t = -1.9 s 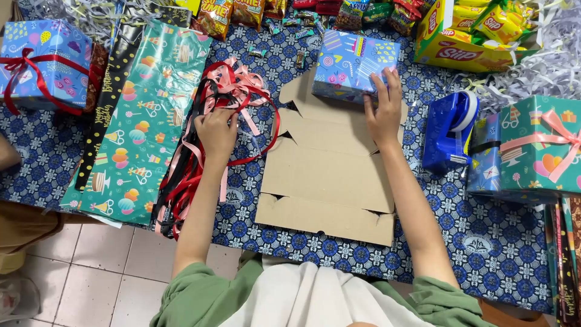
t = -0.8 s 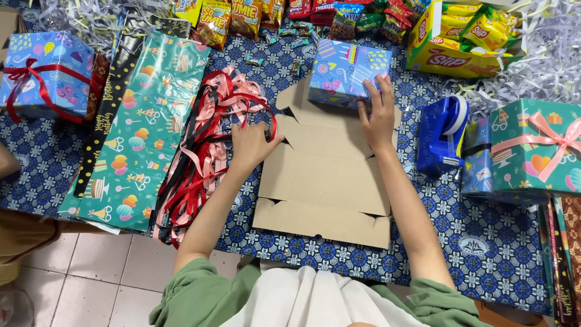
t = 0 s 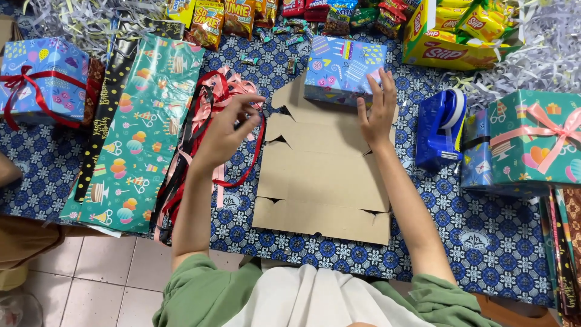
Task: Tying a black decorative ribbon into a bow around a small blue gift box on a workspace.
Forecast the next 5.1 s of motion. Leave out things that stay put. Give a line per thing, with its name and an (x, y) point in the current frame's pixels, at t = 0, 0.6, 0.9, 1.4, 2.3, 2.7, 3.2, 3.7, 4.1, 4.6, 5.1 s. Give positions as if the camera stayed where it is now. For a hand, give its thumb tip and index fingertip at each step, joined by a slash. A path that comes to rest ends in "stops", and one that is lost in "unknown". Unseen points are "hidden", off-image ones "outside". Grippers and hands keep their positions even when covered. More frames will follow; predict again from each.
black satin ribbon: (207, 168) (300, 165) (332, 148) (338, 155) (334, 162) (321, 166) (326, 174) (326, 169) (327, 167) (323, 170) (315, 166)
red satin ribbon: (259, 147) (262, 138) (250, 188) (247, 181) (247, 181) (247, 181) (247, 181) (248, 171) (208, 162) (196, 159) hidden
left hand: (258, 120)/(264, 98) (332, 162)/(347, 146) (288, 143)/(301, 129) (211, 139)/(210, 139) (276, 149)/(277, 149) (299, 154)/(298, 157) (263, 129)/(250, 134) (258, 131)/(254, 132) (196, 95)/(196, 93) (284, 132)/(297, 140) (271, 145)/(266, 158)
right hand: (359, 96)/(367, 75) (338, 148)/(311, 163) (377, 156)/(372, 169) (480, 173)/(471, 180) (333, 171)/(334, 147) (299, 160)/(300, 157) (298, 199)/(301, 197) (302, 210)/(304, 206) (303, 212)/(305, 208) (294, 177)/(298, 178) (309, 171)/(313, 173)

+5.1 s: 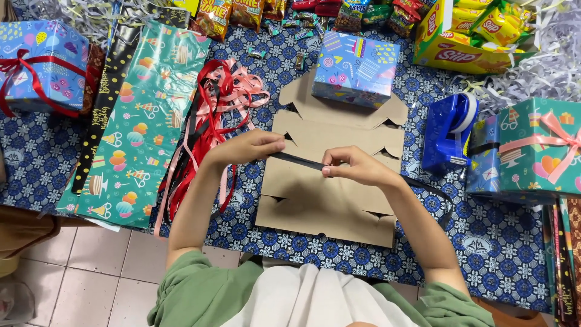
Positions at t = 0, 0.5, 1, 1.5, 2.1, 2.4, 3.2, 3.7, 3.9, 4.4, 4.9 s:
small blue gift box: (355, 68) (355, 68) (355, 68) (355, 68) (355, 68) (355, 68) (344, 84) (356, 105) (349, 138) (339, 152) (338, 154)
black satin ribbon: (327, 167) (316, 150) (329, 158) (337, 156) (337, 157) (337, 157) (337, 157) (337, 157) (337, 157) (337, 157) (305, 150)
left hand: (283, 144)/(277, 157) (220, 115)/(224, 125) (257, 137)/(249, 141) (317, 178)/(311, 151) (315, 177)/(311, 150) (314, 175)/(310, 149) (312, 176)/(310, 149) (308, 174)/(309, 147) (297, 167)/(302, 142) (300, 166)/(300, 143) (294, 156)/(302, 146)
right hand: (322, 172)/(325, 174) (381, 167)/(381, 174) (400, 165)/(403, 168) (360, 181)/(365, 157) (366, 180)/(389, 158) (374, 108)/(404, 98) (381, 80)/(383, 80) (399, 82)/(396, 84) (381, 103)/(376, 103) (364, 122)/(358, 116) (374, 162)/(375, 156)

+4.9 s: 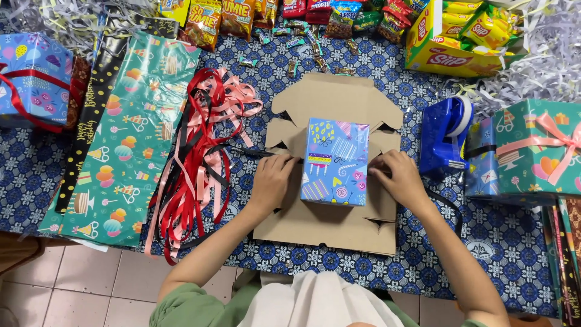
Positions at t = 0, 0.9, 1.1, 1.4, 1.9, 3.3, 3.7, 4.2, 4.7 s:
black satin ribbon: (300, 161) (300, 161) (301, 159) (299, 164) (302, 165) (356, 153) (374, 119) (359, 102) (356, 100)
left hand: (289, 168)/(297, 157) (289, 155)/(293, 153) (290, 155)/(295, 152) (290, 163)/(286, 163) (301, 160)/(291, 171) (344, 151)/(362, 143) (326, 105)/(330, 91) (319, 110)/(331, 93) (323, 113)/(334, 70)
right hand: (371, 170)/(372, 165) (376, 166)/(376, 161) (378, 164)/(378, 161) (385, 167)/(383, 165) (372, 174)/(379, 185) (368, 149)/(369, 154) (374, 140)/(382, 110) (378, 133)/(388, 104) (380, 132)/(390, 106)

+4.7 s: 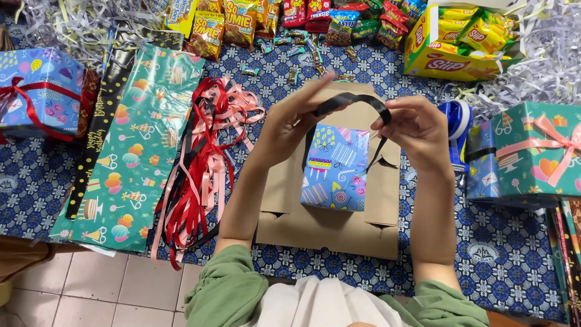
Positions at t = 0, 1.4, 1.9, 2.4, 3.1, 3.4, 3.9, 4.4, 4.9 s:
black satin ribbon: (352, 99) (342, 108) (364, 121) (363, 115) (373, 123) (368, 124) (369, 124) (386, 114) (370, 119)
left hand: (321, 112)/(329, 70) (341, 123)/(346, 114) (358, 134)/(362, 129) (356, 132)/(360, 125) (363, 131)/(366, 122) (371, 132)/(352, 84) (371, 134)/(348, 77) (367, 133)/(335, 111) (371, 134)/(356, 108)
right hand: (378, 130)/(386, 105) (405, 133)/(425, 113) (378, 149)/(399, 123) (372, 143)/(388, 115) (372, 119)/(402, 94) (361, 126)/(384, 95) (372, 121)/(388, 85) (389, 111)/(424, 75) (362, 121)/(387, 84)

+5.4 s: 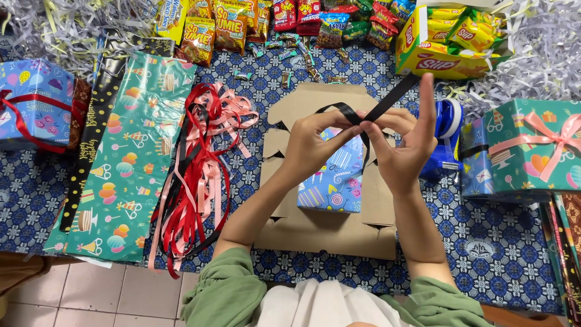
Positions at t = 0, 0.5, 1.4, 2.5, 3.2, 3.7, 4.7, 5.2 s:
black satin ribbon: (362, 123) (360, 125) (352, 122) (352, 120) (355, 118) (353, 119) (336, 162) (333, 169)
left hand: (360, 129)/(362, 125) (357, 133)/(357, 110) (351, 125)/(344, 99) (352, 122)/(345, 96) (352, 121)/(365, 99) (347, 117)/(355, 101) (268, 145)/(270, 141) (305, 172)/(296, 158)
right hand: (363, 118)/(426, 74) (377, 112)/(376, 101) (361, 130)/(372, 117) (346, 136)/(353, 130) (351, 130)/(353, 124) (376, 121)/(378, 115) (382, 160)/(379, 162) (363, 173)/(363, 167)

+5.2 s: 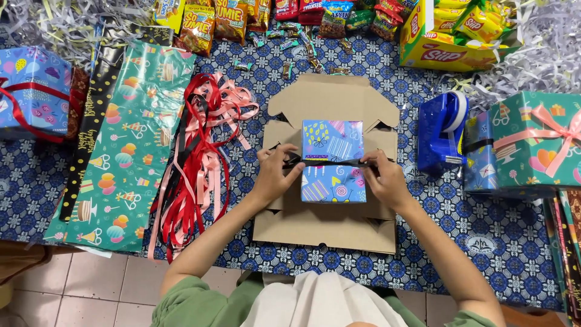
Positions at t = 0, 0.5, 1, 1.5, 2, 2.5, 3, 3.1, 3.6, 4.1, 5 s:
left hand: (305, 165)/(296, 151) (305, 163)/(294, 169) (301, 158)/(291, 167) (299, 165)/(300, 148) (303, 167)/(310, 147) (303, 166)/(311, 146) (300, 159)/(309, 146) (298, 161)/(308, 144) (297, 156)/(297, 148) (290, 153)/(288, 145) (293, 244)/(300, 243)
right hand: (365, 167)/(364, 161) (352, 174)/(360, 171) (350, 173)/(352, 156) (350, 171)/(351, 158) (354, 169)/(352, 157) (353, 167)/(351, 155) (354, 159)/(352, 155) (356, 160)/(354, 155) (361, 163)/(359, 157) (368, 168)/(338, 157) (362, 168)/(338, 161)

